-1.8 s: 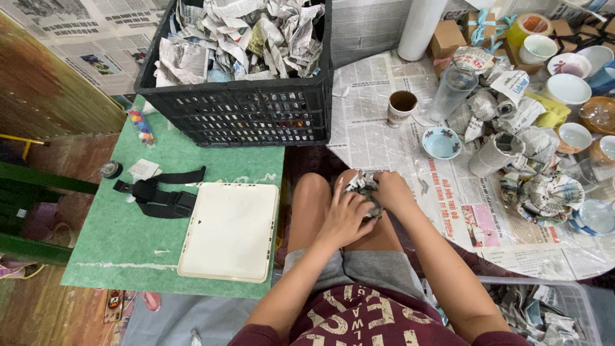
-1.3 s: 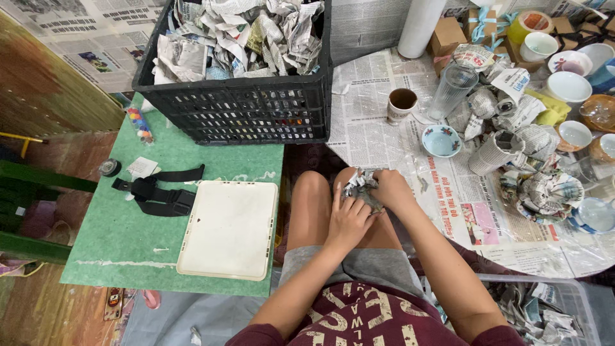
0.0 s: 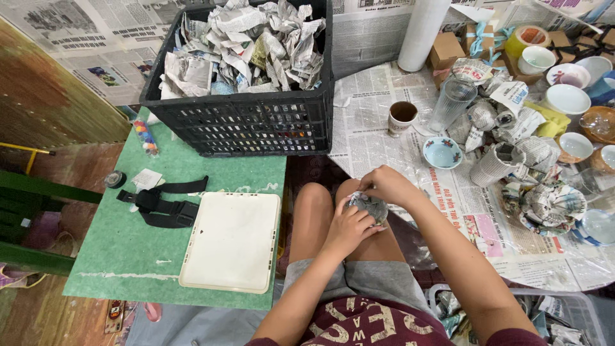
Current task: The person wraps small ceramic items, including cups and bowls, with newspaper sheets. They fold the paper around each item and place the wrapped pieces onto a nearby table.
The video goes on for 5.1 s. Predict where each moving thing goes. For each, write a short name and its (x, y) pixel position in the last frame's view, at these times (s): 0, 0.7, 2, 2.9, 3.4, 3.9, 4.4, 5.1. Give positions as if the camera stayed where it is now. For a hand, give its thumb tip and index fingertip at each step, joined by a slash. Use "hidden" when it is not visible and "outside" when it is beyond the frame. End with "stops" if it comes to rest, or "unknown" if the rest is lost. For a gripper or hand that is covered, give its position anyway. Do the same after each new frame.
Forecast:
small newspaper-wrapped bowl: (368, 209) (369, 207) (367, 203) (368, 208) (364, 211) (366, 210) (409, 197) (481, 197)
left hand: (381, 227)/(368, 224) (382, 229)/(369, 224) (385, 229)/(376, 216) (369, 213)/(353, 194) (351, 209)/(348, 192) (359, 205)/(354, 187) (392, 205)/(385, 184) (433, 220)/(435, 215)
right hand: (367, 195)/(362, 190) (364, 196)/(362, 184) (368, 193)/(365, 188) (370, 193)/(367, 185) (365, 218)/(359, 189) (361, 235)/(365, 188) (396, 217)/(419, 179) (460, 210)/(499, 189)

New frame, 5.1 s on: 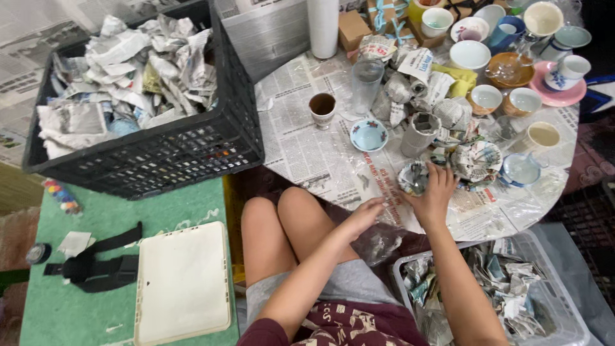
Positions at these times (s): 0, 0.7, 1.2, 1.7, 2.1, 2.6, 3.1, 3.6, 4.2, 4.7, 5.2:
small newspaper-wrapped bowl: (414, 178) (417, 168) (423, 167) (420, 165) (417, 161) (421, 157) (428, 153) stops
tall newspaper-wrapped cup: (421, 134) (421, 134) (424, 127) (418, 126) (420, 121) (421, 120) (420, 120) (416, 124) stops
left hand: (383, 207)/(385, 200) (400, 176)/(390, 156) (418, 140)/(425, 131) (413, 140)/(418, 132) (408, 140)/(407, 117) (416, 147)/(421, 120) (424, 152)/(421, 120) (341, 160)/(330, 134) (144, 113)/(136, 102) (141, 111)/(136, 105) (81, 129)/(13, 112)
right hand: (402, 192)/(429, 164) (404, 175)/(434, 150) (406, 174)/(429, 144) (409, 176)/(424, 143) (404, 171)/(426, 139) (414, 167)/(428, 140) (421, 157)/(431, 136) (368, 155)/(373, 142) (241, 115)/(236, 100) (164, 104)/(149, 74) (185, 108)/(183, 93)

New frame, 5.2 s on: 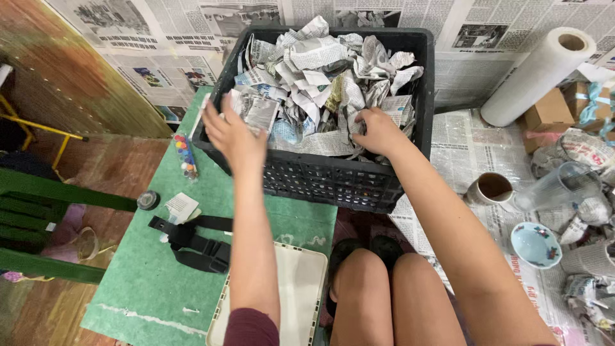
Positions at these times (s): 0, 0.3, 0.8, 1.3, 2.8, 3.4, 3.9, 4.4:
newspaper sheet: (252, 113) (289, 90) (350, 78) (396, 203) (406, 296) (387, 293) (385, 279) (395, 279)
left hand: (265, 129)/(225, 98) (282, 111)/(281, 94) (331, 139)/(314, 113) (373, 224)/(376, 212) (371, 289)/(359, 262) (426, 322)/(415, 287) (446, 322)/(441, 284) (460, 320)/(459, 283)
right hand: (355, 137)/(358, 121) (338, 125)/(346, 88) (376, 88)/(371, 86) (420, 228)/(424, 209) (534, 323)/(498, 299) (428, 334)/(447, 293) (468, 312)/(472, 292) (496, 295)/(501, 278)

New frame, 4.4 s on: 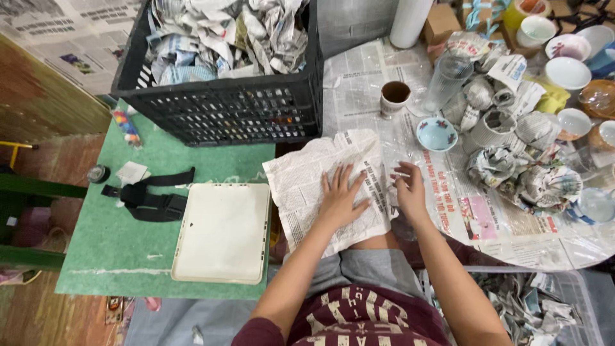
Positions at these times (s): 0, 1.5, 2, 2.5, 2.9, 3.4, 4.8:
newspaper sheet: (327, 190) (322, 200) (320, 199) (317, 203) (333, 202) (341, 197) (339, 208)
light blue floral bowl: (436, 134) (332, 184) (324, 190) (320, 192) (331, 201) hidden hidden
left hand: (371, 200)/(365, 171) (287, 199)/(259, 188) (268, 197)/(266, 191) (282, 204)/(281, 197) (312, 207)/(312, 199) (334, 212)/(325, 193) (333, 213)/(327, 198)
right hand: (399, 177)/(402, 163) (338, 205)/(339, 196) (330, 213)/(328, 201) (326, 217)/(324, 206) (330, 222)/(328, 209) (353, 196)/(360, 171) (339, 211)/(326, 197)

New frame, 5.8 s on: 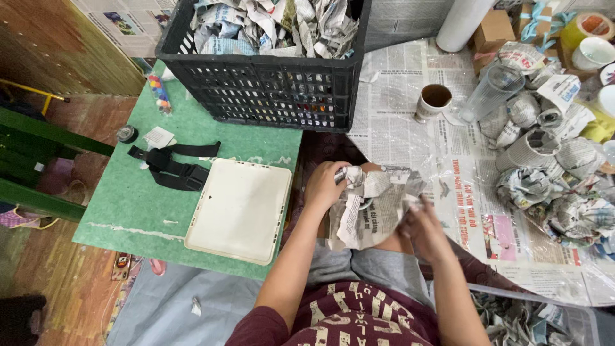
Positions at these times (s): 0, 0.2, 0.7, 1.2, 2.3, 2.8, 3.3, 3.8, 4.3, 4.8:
newspaper sheet: (370, 204) (361, 204) (349, 206) (351, 207) (351, 190) (355, 192) (353, 186) (353, 190) (355, 187) (347, 188)
left hand: (348, 182)/(347, 168) (347, 185)/(347, 170) (343, 188)/(342, 159) (347, 192)/(350, 185) (345, 199)/(342, 188) (346, 199)/(346, 189) (351, 203)/(350, 190) (348, 209)/(345, 200) (351, 202)/(347, 191) (338, 186)/(334, 187)
right hand: (411, 208)/(416, 194) (384, 199)/(383, 189) (359, 215)/(359, 205) (367, 220)/(358, 193) (353, 202)/(366, 184) (358, 213)/(366, 205) (359, 199)/(357, 191) (357, 200)/(361, 183) (350, 218)/(352, 200) (343, 208)/(351, 199)

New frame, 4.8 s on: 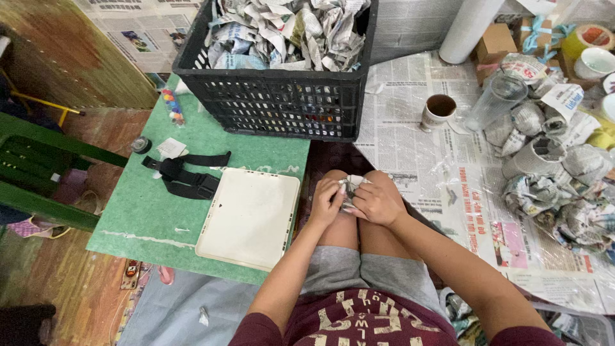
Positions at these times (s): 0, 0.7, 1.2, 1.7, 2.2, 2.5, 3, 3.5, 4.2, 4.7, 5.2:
newspaper sheet: (353, 190) (343, 190) (365, 180) (387, 179) (386, 194) (383, 193) (384, 190) (380, 185) (388, 187) (386, 205) (386, 193)
left hand: (344, 189)/(340, 189) (324, 176)/(326, 170) (362, 175)/(367, 171) (380, 177)/(379, 159) (385, 195)/(379, 178) (377, 185)/(370, 185) (377, 197)/(369, 172) (380, 206)/(389, 187) (362, 179)/(356, 167) (381, 182)/(368, 195) (376, 195)/(378, 169)
right hand: (348, 210)/(356, 201) (346, 192)/(357, 193) (373, 197)/(375, 191) (398, 178)/(399, 159) (393, 189)/(391, 176) (389, 194)/(391, 169) (392, 193)/(393, 174) (400, 177)/(389, 170) (383, 194)/(405, 168) (394, 195)/(402, 176) (380, 214)/(387, 207)

